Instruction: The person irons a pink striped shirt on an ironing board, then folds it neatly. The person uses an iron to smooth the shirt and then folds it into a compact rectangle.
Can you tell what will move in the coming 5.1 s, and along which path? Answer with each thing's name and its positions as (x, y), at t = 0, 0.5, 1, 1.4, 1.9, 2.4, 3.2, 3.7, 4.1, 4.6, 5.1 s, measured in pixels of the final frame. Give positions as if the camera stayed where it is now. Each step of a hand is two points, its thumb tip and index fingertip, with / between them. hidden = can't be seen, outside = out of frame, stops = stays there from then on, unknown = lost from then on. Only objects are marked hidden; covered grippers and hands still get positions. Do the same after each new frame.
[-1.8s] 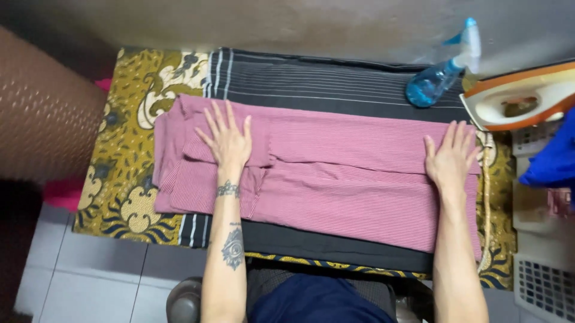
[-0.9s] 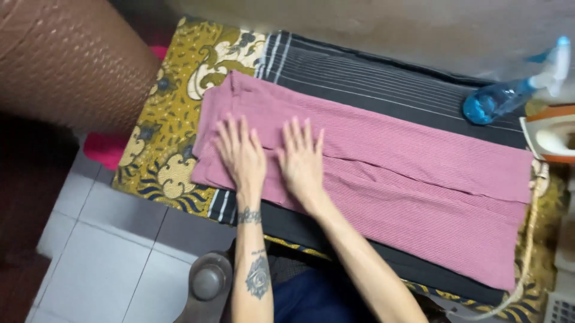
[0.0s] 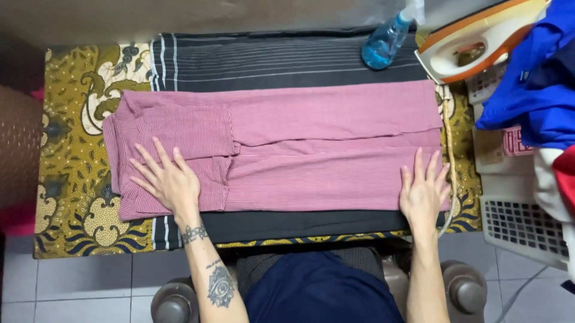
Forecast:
pink striped shirt: (279, 151) (279, 151) (279, 151) (279, 151) (279, 151) (286, 150) (283, 150) (272, 153) (249, 154) (233, 156) (231, 155)
left hand: (175, 148)/(153, 137) (202, 151)/(184, 136) (240, 130)/(221, 114) (287, 129)/(271, 111) (433, 213)/(441, 176) (442, 198)/(440, 166) (444, 197)/(440, 165) (437, 189)/(432, 158) (384, 185)/(384, 168) (291, 198)/(298, 203) (260, 197)/(228, 190)
right hand: (404, 168)/(420, 150) (401, 156)/(426, 140) (370, 134)/(390, 113) (388, 122)/(400, 106) (418, 104)/(434, 81) (420, 105)/(442, 106) (430, 109)/(440, 105) (425, 114)/(436, 116) (357, 98)/(363, 93) (272, 116)/(277, 109) (260, 123)/(266, 116)

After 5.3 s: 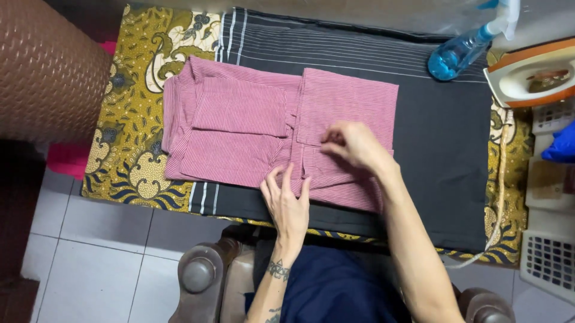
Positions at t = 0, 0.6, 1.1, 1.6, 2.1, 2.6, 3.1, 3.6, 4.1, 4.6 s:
pink striped shirt: (281, 135) (280, 132) (282, 132) (282, 134) (280, 132) (280, 132) (280, 132) (282, 134) (232, 124) (219, 126)
left hand: (310, 178)/(292, 163) (313, 164)/(299, 169) (308, 157)/(295, 157) (298, 180)/(286, 167) (338, 160)/(331, 133) (341, 161)/(333, 132) (347, 159)/(337, 133) (380, 204)/(380, 187) (216, 167)/(235, 183) (135, 176)/(131, 176)
right hand: (323, 151)/(324, 142) (315, 155)/(317, 147) (316, 130)/(319, 125) (312, 127)/(312, 118) (357, 163)/(371, 139) (382, 152)/(383, 146) (356, 140)/(369, 119) (386, 100)/(406, 81) (246, 39)/(251, 27) (167, 70)/(169, 35)

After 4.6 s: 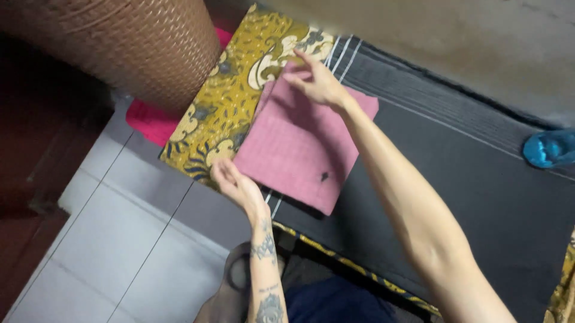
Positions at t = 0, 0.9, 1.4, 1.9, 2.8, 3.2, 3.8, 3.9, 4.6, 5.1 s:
pink striped shirt: (304, 139) (310, 137) (311, 135) (374, 144) (446, 223) (449, 225) (447, 228) (442, 227) (353, 168) (270, 107)
left hand: (225, 163)/(217, 160) (333, 214)/(322, 207) (332, 207)/(334, 198) (362, 213)/(372, 201) (431, 176)/(428, 156) (425, 189)/(416, 179) (389, 211)/(370, 194) (394, 213)/(369, 197) (335, 124)/(326, 110) (269, 60)/(266, 55)
right hand: (285, 78)/(294, 48) (372, 104)/(370, 104) (368, 110)/(375, 97) (450, 131)/(452, 122) (496, 207)/(514, 195) (490, 226)/(501, 220) (505, 250)/(523, 255) (491, 247)/(501, 254) (381, 215)/(375, 205) (236, 140)/(204, 142)

